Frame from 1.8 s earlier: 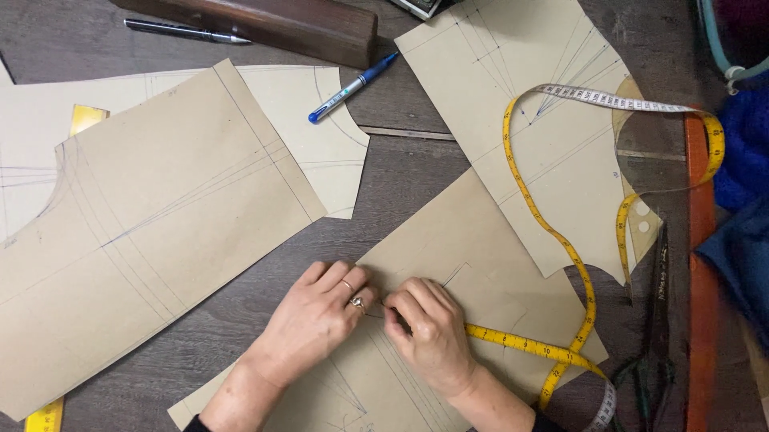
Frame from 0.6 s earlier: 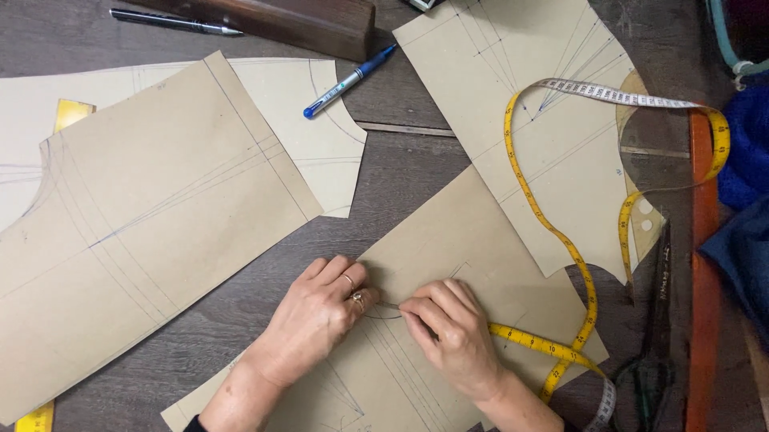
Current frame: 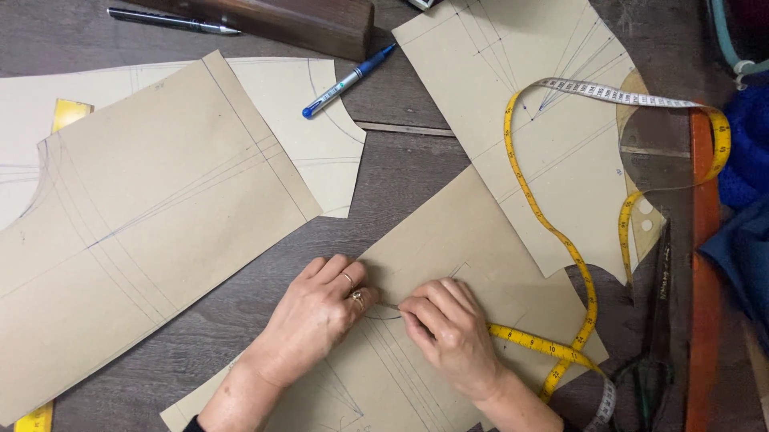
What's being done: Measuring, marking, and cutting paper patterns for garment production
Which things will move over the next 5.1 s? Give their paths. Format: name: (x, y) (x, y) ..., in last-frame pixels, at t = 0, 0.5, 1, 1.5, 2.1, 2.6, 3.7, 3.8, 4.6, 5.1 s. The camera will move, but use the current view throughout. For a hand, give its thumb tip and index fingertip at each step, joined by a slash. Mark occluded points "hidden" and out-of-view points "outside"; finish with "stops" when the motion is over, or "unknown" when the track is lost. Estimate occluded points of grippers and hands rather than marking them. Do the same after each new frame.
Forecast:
left hand: (367, 295)/(363, 299) (385, 304)/(382, 305) (383, 306)/(388, 301) (387, 309)/(392, 298) (397, 309)/(396, 302) (407, 308)/(406, 300) (405, 308)/(405, 302) (411, 306)/(409, 303) (416, 301)/(418, 303) (417, 299)/(419, 298)
right hand: (405, 306)/(405, 313) (404, 308)/(406, 312) (422, 317)/(423, 308) (424, 303)/(421, 306) (425, 303)/(424, 306) (428, 305)/(425, 302) (438, 299)/(434, 298) (437, 299)/(434, 297) (458, 282)/(452, 282) (457, 278)/(451, 279)

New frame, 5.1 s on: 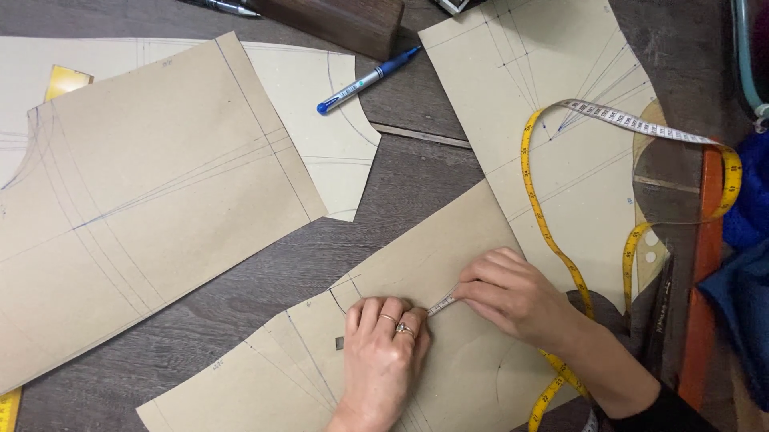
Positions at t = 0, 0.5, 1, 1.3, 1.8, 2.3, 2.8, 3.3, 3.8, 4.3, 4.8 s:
yellow and white measuring tape: (548, 238) (547, 237) (544, 230) (541, 224) (540, 219) stops
left hand: (420, 312)/(421, 311) (440, 301)/(438, 307) (442, 297)/(440, 302) (443, 298)/(441, 301) (442, 294)/(441, 303) (446, 294)/(442, 303) (449, 295)/(445, 298) stops
right hand: (462, 294)/(456, 294) (461, 293)/(456, 294) (489, 279)/(482, 274) (497, 270)/(488, 269) (499, 272)/(492, 272) (503, 274)/(497, 278) (507, 296)/(501, 297) (506, 292)/(501, 294) (507, 294)/(501, 295) (504, 314)/(504, 311) (501, 305)/(497, 301)

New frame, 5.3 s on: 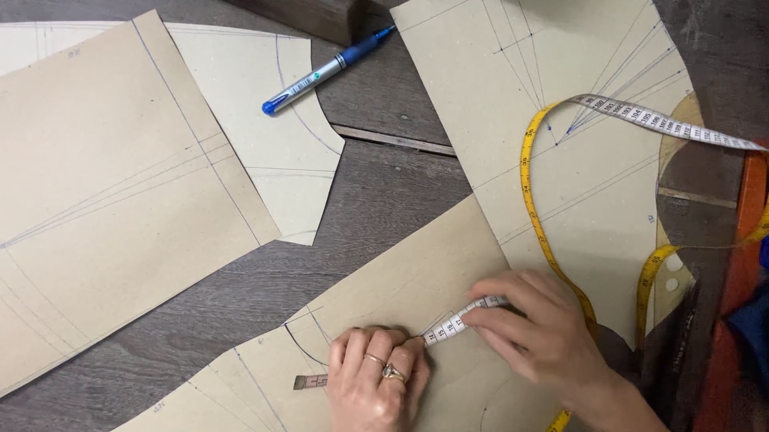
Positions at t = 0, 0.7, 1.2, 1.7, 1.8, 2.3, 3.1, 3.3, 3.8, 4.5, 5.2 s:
yellow and white measuring tape: (544, 245) (541, 240) (540, 239) (548, 250) (536, 218) (541, 127) (571, 271) (571, 272) (571, 270) (578, 276) outside
blue and silver pen: (327, 70) (327, 70) (327, 70) (327, 70) (327, 70) (345, 92) (535, 360) (533, 363) (534, 367) outside (279, 367)
left hand: (422, 337)/(419, 342) (420, 336)/(417, 340) (420, 334)/(416, 340) (407, 380)/(415, 367) (397, 379)/(404, 366) (397, 405)/(391, 387) (392, 394)/(424, 368) (397, 395)/(424, 368) (395, 394)/(425, 368) (366, 382)/(382, 373) (121, 271)/(61, 219)
right hand: (474, 315)/(470, 319) (473, 304)/(466, 307) (473, 304)/(464, 306) (461, 352)/(457, 332) (428, 245)/(417, 229) (363, 106)/(369, 96) (501, 343)/(501, 333) (498, 346)/(496, 338) (498, 348)/(497, 338) (568, 395)/(561, 371) (296, 363)/(273, 337)

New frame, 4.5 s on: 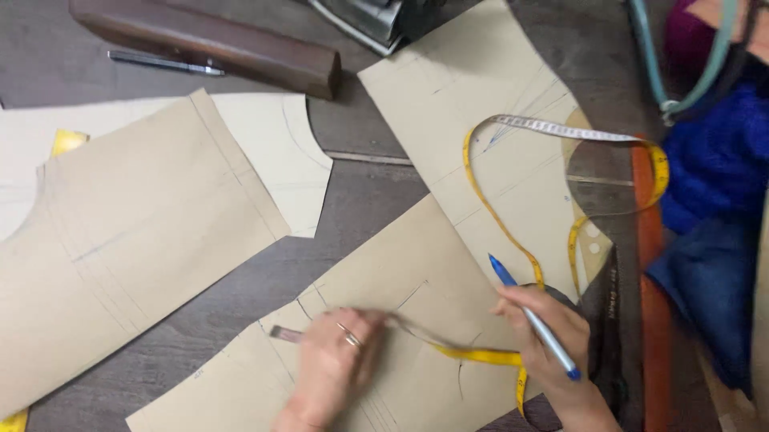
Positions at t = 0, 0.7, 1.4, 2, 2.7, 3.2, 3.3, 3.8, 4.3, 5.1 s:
yellow and white measuring tape: (499, 224) (471, 332) (469, 300) (415, 170) stops
blue and silver pen: (535, 318) (299, 316) (269, 252) stops
large green-handled scissors: (612, 336) (612, 336) (600, 344) (563, 402) (470, 368) (497, 418) outside outside (380, 412) (431, 418)
brown paper bodice pattern sheet: (384, 372) (384, 372) (384, 372) (273, 399) (291, 412) (276, 408) (271, 430) (263, 428) (256, 419) (254, 375)
left hand: (365, 329)/(376, 321) (200, 237)/(172, 201) (405, 271)/(406, 262) (359, 400)/(372, 340) outside/(401, 380) (352, 404)/(371, 362) (347, 399)/(374, 366) (329, 392)/(338, 404) (340, 425)/(370, 394) outside/(372, 398)
right hand: (505, 308)/(500, 294) (311, 324)/(293, 301) (590, 405)/(627, 375) outside/(570, 422) (456, 427)/(462, 409) outside outside outside (396, 423)/(352, 417) (438, 421)/(401, 429)

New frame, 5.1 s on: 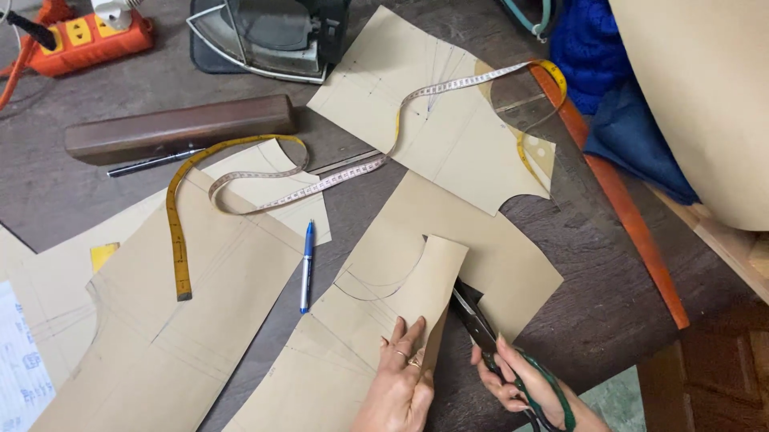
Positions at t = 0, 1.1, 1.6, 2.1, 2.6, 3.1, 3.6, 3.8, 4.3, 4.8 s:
large green-handled scissors: (490, 344) (481, 337) (518, 317) (531, 283) (526, 285) (515, 289) (497, 290) (490, 290) (468, 282) (558, 260)
brown paper bodice pattern sheet: (342, 354) (341, 352) (340, 370) (354, 369) (367, 381) (361, 382) (362, 386) (362, 385) (362, 381) (355, 373)
left hand: (427, 375)/(437, 339) (425, 374)/(435, 338) (414, 397)/(432, 355) (442, 409)/(436, 386) (473, 323)/(425, 297) (473, 314)/(431, 285) (473, 332)/(434, 296) (473, 333)/(436, 295) (472, 336)/(435, 297) (417, 243)/(389, 217)
right hand: (496, 337)/(472, 361) (481, 337)/(470, 363) (534, 311)/(512, 342) (543, 281)/(543, 307) (538, 281)/(535, 310) (533, 285)/(526, 322) (509, 288)/(503, 315) (496, 288)/(510, 315) (466, 284)/(487, 306) (557, 284)/(572, 283)

